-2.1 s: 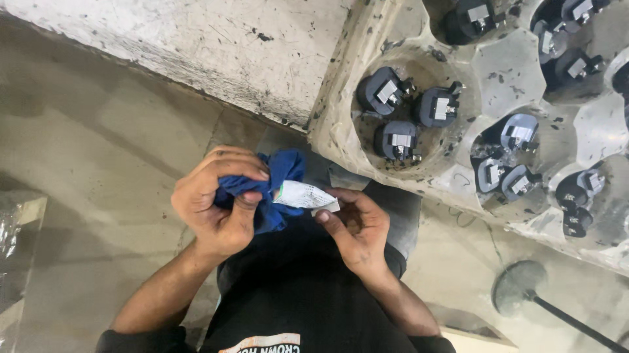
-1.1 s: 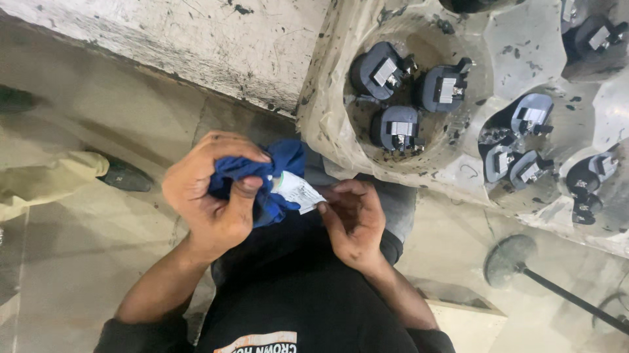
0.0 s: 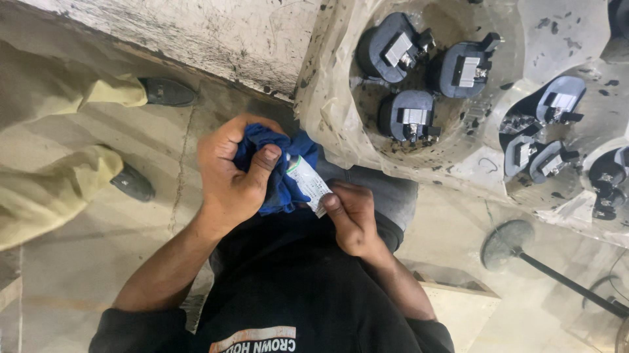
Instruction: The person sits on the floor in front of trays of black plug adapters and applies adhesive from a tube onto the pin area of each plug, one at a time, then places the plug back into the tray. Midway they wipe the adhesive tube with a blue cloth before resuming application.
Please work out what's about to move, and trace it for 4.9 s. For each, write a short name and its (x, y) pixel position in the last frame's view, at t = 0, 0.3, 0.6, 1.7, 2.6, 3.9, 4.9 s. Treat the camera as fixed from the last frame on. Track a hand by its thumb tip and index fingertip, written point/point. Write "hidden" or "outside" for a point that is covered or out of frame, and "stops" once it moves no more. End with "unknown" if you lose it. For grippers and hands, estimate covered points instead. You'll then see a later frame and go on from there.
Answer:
blue cloth: (277, 169) (276, 167) (281, 173) (282, 178) (276, 181) (279, 182) (284, 189)
white adhesive tube: (309, 183) (305, 183) (308, 188) (309, 191) (305, 196) (303, 198) (304, 206)
left hand: (281, 141)/(277, 137) (284, 142)/(279, 138) (290, 149)/(286, 146) (294, 156)/(290, 153) (285, 156)/(282, 153) (285, 154)/(285, 151) (293, 162)/(294, 157)
right hand: (326, 194)/(319, 205) (313, 202)/(310, 210) (302, 212)/(300, 213) (308, 211)/(301, 214) (311, 223)/(304, 218) (318, 208)/(312, 232) (297, 236)/(301, 241)

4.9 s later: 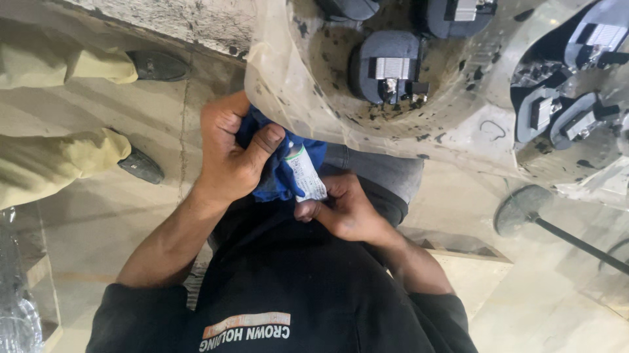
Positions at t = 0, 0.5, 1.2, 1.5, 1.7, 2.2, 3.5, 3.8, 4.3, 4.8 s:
white adhesive tube: (304, 175) (302, 172) (299, 177) (297, 186) (297, 189) (295, 191) (298, 185) (303, 185) stops
left hand: (285, 123)/(286, 118) (279, 115)/(281, 110) (278, 118)/(280, 118) (267, 104)/(280, 97) (268, 103)/(285, 99) (273, 106)/(283, 112) (269, 132)/(271, 130) (274, 128)/(276, 130) (277, 130)/(279, 131) (283, 130)/(283, 130)
right hand: (298, 207)/(303, 212) (301, 198)/(299, 208) (298, 220)/(294, 212) (318, 238)/(317, 227) (330, 254)/(311, 244) (306, 254)/(300, 245) (321, 215)/(322, 216) (326, 212)/(336, 219) (333, 207)/(338, 216) (328, 198)/(334, 213)

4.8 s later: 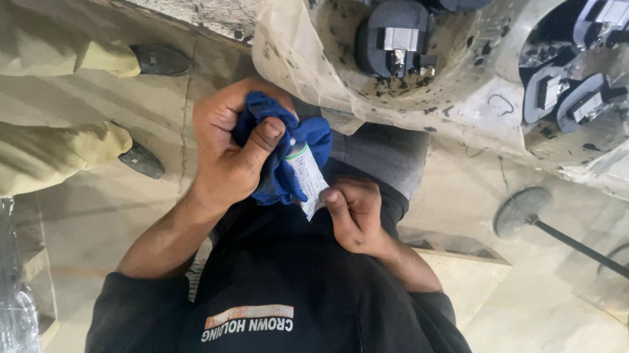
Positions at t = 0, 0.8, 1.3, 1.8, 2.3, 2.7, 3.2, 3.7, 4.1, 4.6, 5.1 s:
blue cloth: (280, 147) (283, 151) (283, 156) (276, 152) (283, 153) (283, 159) (283, 157) (283, 158) (295, 164) (297, 169) (279, 174)
white adhesive tube: (307, 178) (312, 176) (311, 182) (306, 184) (309, 191) (311, 186) (311, 185) (308, 187) (313, 199) (321, 209) (313, 189)
left hand: (284, 120)/(285, 121) (294, 129)/(291, 129) (296, 138)/(293, 134) (281, 129)/(284, 128) (279, 120)/(289, 121) (285, 134)/(289, 132) (286, 132)/(289, 132) (280, 124)/(286, 126) (292, 127)/(303, 125) (295, 135)/(304, 136) (278, 156)/(279, 145)
right hand: (328, 192)/(334, 207) (308, 204)/(303, 208) (314, 216)/(306, 215) (320, 222)/(331, 196) (318, 255)/(312, 234) (320, 220)/(322, 219) (326, 216)/(344, 218) (320, 224)/(327, 223) (315, 238)/(305, 249) (321, 276)/(316, 250) (319, 225)/(322, 176)

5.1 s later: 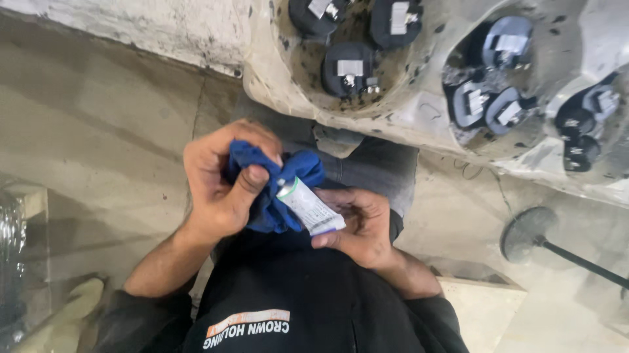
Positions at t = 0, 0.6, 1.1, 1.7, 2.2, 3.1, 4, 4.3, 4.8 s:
blue cloth: (272, 186) (268, 166) (242, 151) (234, 158) (162, 87) outside stops
white adhesive tube: (308, 206) (303, 173) (289, 157) (294, 167) (321, 153) (434, 211) (483, 229) (509, 242) (495, 236)
black plug adapter: hidden outside outside outside outside hidden outside (514, 184) (437, 180)
left hand: (270, 170)/(273, 163) (272, 162)/(263, 155) (247, 141)/(236, 135) (230, 137)/(227, 135) (120, 51)/(111, 38) outside outside (500, 210)/(533, 137) (412, 182)/(448, 155)
right hand: (314, 239)/(316, 195) (323, 182)/(316, 163) (301, 172)/(308, 145) (306, 174)/(318, 162) (348, 157)/(325, 141) (456, 219)/(436, 194) (486, 248)/(498, 222) (513, 260)/(543, 247) (506, 249)/(534, 249)

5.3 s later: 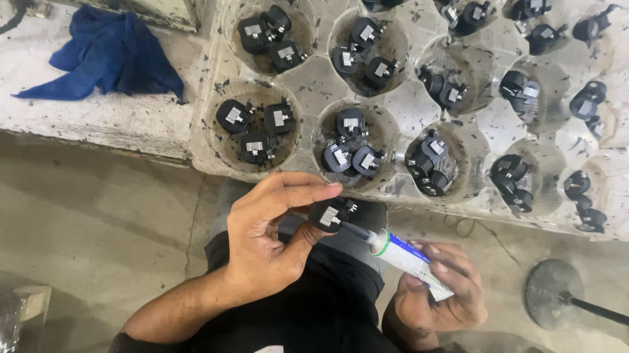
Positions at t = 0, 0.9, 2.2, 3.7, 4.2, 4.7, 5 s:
white adhesive tube: (408, 260) (410, 272) (405, 268) (510, 285) (512, 280) (494, 261) (475, 257)
black plug adapter: (330, 215) (331, 218) (334, 234) hidden (436, 62) (446, 59) (455, 56)
black plug adapter: (432, 83) (432, 83) (432, 83) (432, 83) (432, 83) (430, 114) (428, 136)
left hand: (329, 223)/(335, 188) (331, 231)/(335, 191) (326, 250)/(337, 213) unknown
right hand: (415, 268)/(435, 266) (417, 273)/(440, 278) (408, 271)/(435, 278) (521, 303)/(520, 288) (528, 297)/(519, 283) (502, 281)/(503, 267) (481, 277)/(499, 268)

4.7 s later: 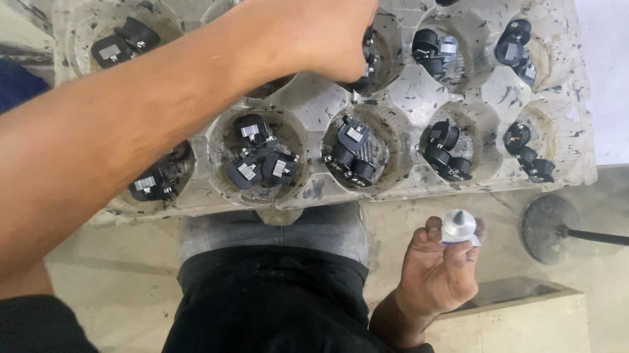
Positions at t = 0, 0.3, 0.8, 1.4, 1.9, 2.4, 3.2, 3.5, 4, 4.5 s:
white adhesive tube: (459, 227) (437, 228) (387, 271) (357, 265) (356, 268) (352, 271) (359, 271) (347, 269) (344, 266) (426, 270)
black plug adapter: (329, 101) (325, 127) (246, 238) (246, 235) (250, 235) (248, 233) (267, 247) (267, 245) (263, 243) (250, 237)
left hand: (353, 61)/(350, 36) (322, 157)/(325, 113) (256, 249)/(234, 214) (253, 248)/(236, 208) (257, 254)/(241, 210) (256, 252)/(238, 210) (262, 271)/(266, 220) (262, 267)/(266, 221) (251, 264)/(261, 223) (249, 259)/(246, 209)
right hand: (469, 246)/(468, 231) (446, 248)/(462, 235) (400, 281)/(434, 269) (365, 259)/(393, 273) (362, 280)/(385, 285) (358, 301)/(383, 287) (369, 273)/(395, 287) (352, 269)/(379, 292) (348, 266)/(372, 288) (437, 301)/(475, 286)

